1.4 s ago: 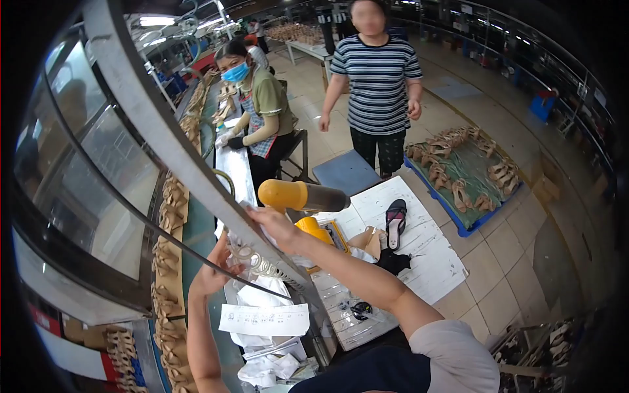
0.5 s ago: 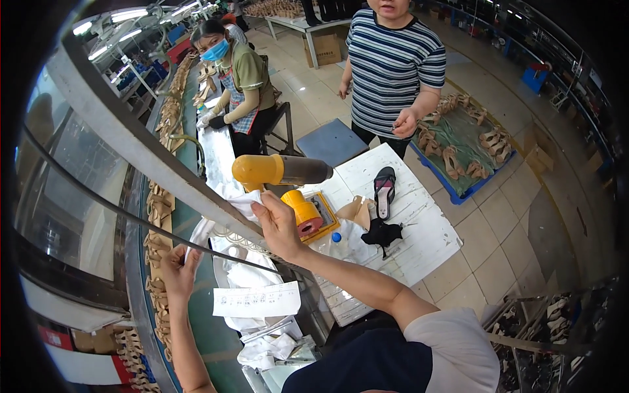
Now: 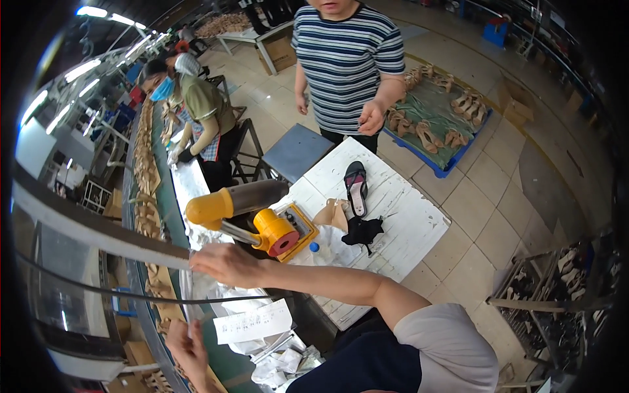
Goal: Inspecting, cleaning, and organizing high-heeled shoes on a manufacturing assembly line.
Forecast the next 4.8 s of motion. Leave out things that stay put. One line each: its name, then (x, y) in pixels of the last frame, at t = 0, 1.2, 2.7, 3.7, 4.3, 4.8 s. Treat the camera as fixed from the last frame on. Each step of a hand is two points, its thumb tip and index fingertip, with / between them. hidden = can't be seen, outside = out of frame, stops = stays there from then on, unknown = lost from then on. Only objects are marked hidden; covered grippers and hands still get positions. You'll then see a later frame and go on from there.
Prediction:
white cloth rag: (197, 280) (210, 271) (201, 266) (196, 272) (200, 268) (197, 264)
left hand: (191, 320)/(191, 334) (216, 272)/(208, 267) (214, 280)/(207, 285) (195, 280)/(190, 285) (196, 279)/(197, 277) (207, 273)/(198, 269)
right hand: (199, 271)/(196, 265) (228, 260)/(222, 262) (230, 282)/(227, 282) (215, 250)/(211, 250) (215, 259)/(209, 258) (209, 276)/(209, 274)

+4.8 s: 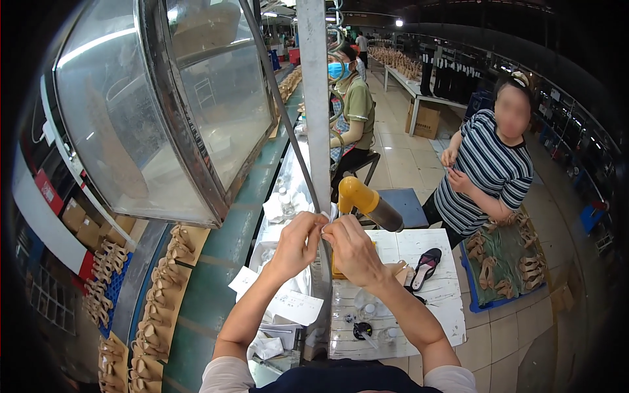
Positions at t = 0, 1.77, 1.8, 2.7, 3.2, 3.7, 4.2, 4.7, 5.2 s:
white cloth rag: (324, 220) (322, 212) (322, 213) (316, 222) (316, 225) (311, 244) (319, 260) (315, 251) (319, 255)
left hand: (321, 232)/(321, 224) (317, 224)/(317, 225) (317, 226)/(317, 225) (306, 242)/(295, 243) (297, 238)/(302, 225) (336, 303)/(335, 297) (300, 215)/(311, 221) (309, 229)/(318, 221) (288, 257)/(289, 261)
right hand: (327, 236)/(331, 235) (336, 221)/(322, 205) (337, 221)/(322, 205) (348, 222)/(346, 221) (326, 244)/(335, 225) (314, 267)/(321, 249) (328, 257)/(321, 250) (324, 259)/(328, 252) (344, 249)/(341, 238)

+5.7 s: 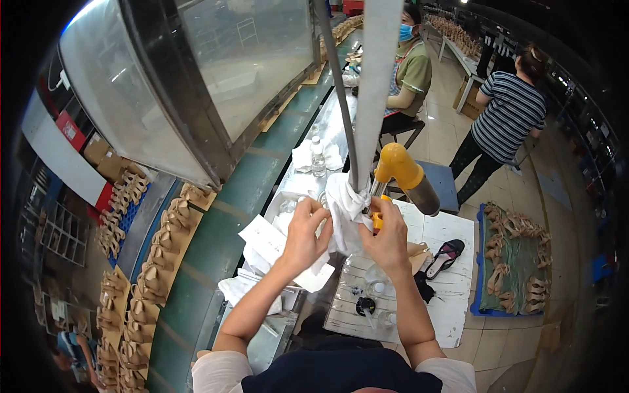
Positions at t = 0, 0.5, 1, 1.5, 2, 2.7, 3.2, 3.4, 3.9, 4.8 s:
white cloth rag: (345, 211) (338, 209) (341, 214) (357, 213) (363, 210) (351, 217) (345, 224) stops
beige block-heel sandal: hidden hidden hidden hidden hidden (211, 390) (211, 390) (211, 390) (211, 390) (179, 391)
beige block-heel sandal: hidden hidden hidden hidden hidden (222, 370) (222, 370) (222, 370) (222, 370) (187, 359)
left hand: (326, 221)/(326, 219) (342, 173)/(347, 169) (332, 180)/(320, 193) (356, 256)/(341, 259) (367, 246)/(354, 254) (324, 281)/(323, 279) (324, 350)/(321, 346) (254, 374)/(252, 370) outside outside
right hand: (362, 220)/(372, 199) (360, 202)/(369, 192) (363, 202)/(372, 193) (374, 191)/(375, 178) (379, 219)/(382, 217) (379, 230)/(389, 220) (353, 310)/(352, 304) (324, 343)/(321, 339) (243, 362)/(245, 357) (199, 371)/(193, 354)

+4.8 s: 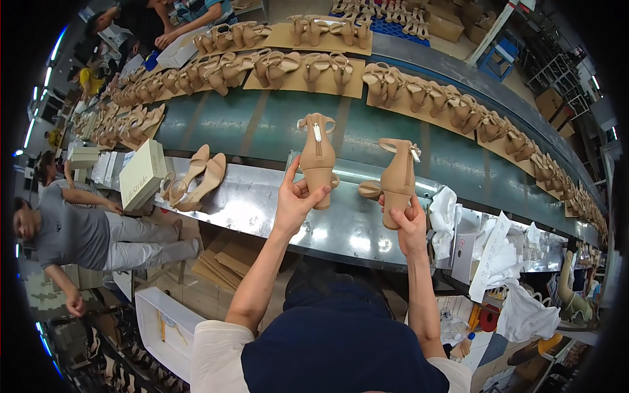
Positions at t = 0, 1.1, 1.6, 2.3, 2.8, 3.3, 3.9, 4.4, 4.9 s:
beige block-heel sandal: (316, 162) (324, 186) stops
beige block-heel sandal: (395, 184) (411, 193) (399, 209) (384, 220) (361, 240) (368, 262) stops
metal rod: (456, 235) (456, 235) (456, 235) (458, 219) (473, 211) (405, 274) (465, 264) (408, 271) (448, 251)
left hand: (327, 189)/(302, 157) (329, 217)/(307, 189) (310, 221)/(323, 192) (396, 245)/(391, 228) (375, 266)/(364, 254) (377, 290)/(366, 280) (374, 296)/(364, 282) stops
right hand: (393, 209)/(396, 186) (415, 215)/(408, 198) (397, 235)/(397, 216) (454, 232)/(454, 231) (472, 220)/(474, 207) (405, 285)/(392, 267) (433, 279)/(433, 262) (406, 281)/(392, 265) (439, 259)/(433, 240)

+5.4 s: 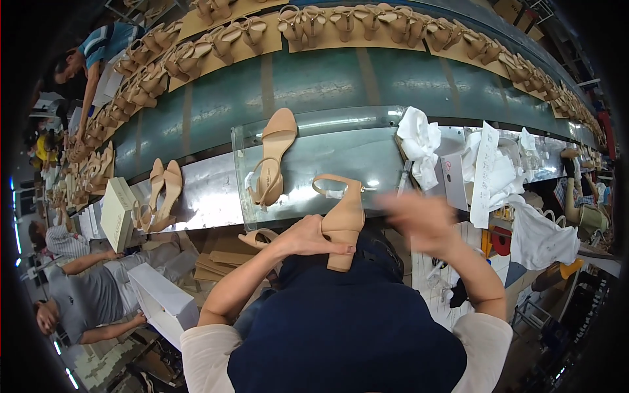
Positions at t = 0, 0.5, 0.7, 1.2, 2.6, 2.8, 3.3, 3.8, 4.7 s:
beige block-heel sandal: (340, 221) (335, 221) (337, 218) (337, 220) (340, 223) (342, 221) (357, 171) (328, 176) (334, 222)
metal rod: (398, 203) (374, 221) (389, 218) (377, 218) (376, 223) (471, 172) (419, 171) (390, 162) (347, 216)
left hand: (351, 251)/(341, 240) (343, 246)/(342, 232) (341, 247)/(340, 234) (345, 245)/(338, 239) (347, 253)/(339, 242) (349, 250)/(338, 240) (362, 177)/(360, 178) (344, 172)/(347, 156) (332, 183)/(351, 202)
right hand: (397, 217)/(384, 199) (372, 230)/(358, 212) (387, 227)/(378, 208) (374, 227)/(362, 208) (366, 233)/(354, 212) (415, 203)/(413, 179) (421, 183)/(420, 162) (398, 175)/(391, 181) (370, 217)/(346, 212)

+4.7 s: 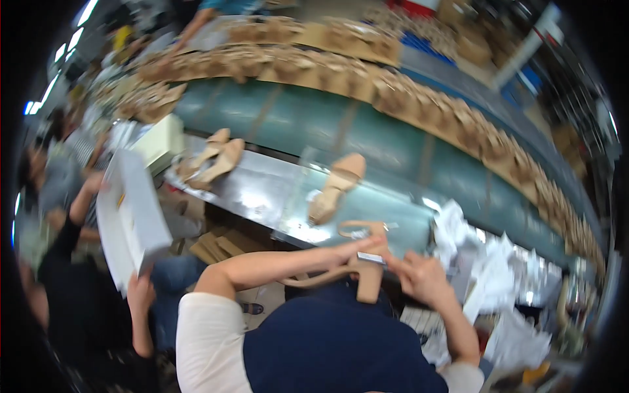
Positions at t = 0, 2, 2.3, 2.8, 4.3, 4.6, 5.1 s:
beige block-heel sandal: (364, 265) (370, 260) (371, 253) (369, 264) (369, 250) (369, 251) (365, 236)
metal rod: (388, 262) (470, 228) (473, 214) (386, 265) (426, 251) (406, 256) (424, 247)
left hand: (379, 234)/(383, 256) (388, 223)/(391, 251) (378, 216)/(386, 242) (375, 240)/(383, 265) (396, 215)/(395, 245) (392, 219)/(394, 246) (386, 208)/(389, 229)
right hand: (400, 272)/(387, 260) (419, 255)/(412, 242) (462, 227)/(458, 218) (390, 274)/(383, 260) (424, 260)/(427, 239) (402, 265)/(401, 246) (425, 259)/(425, 240)

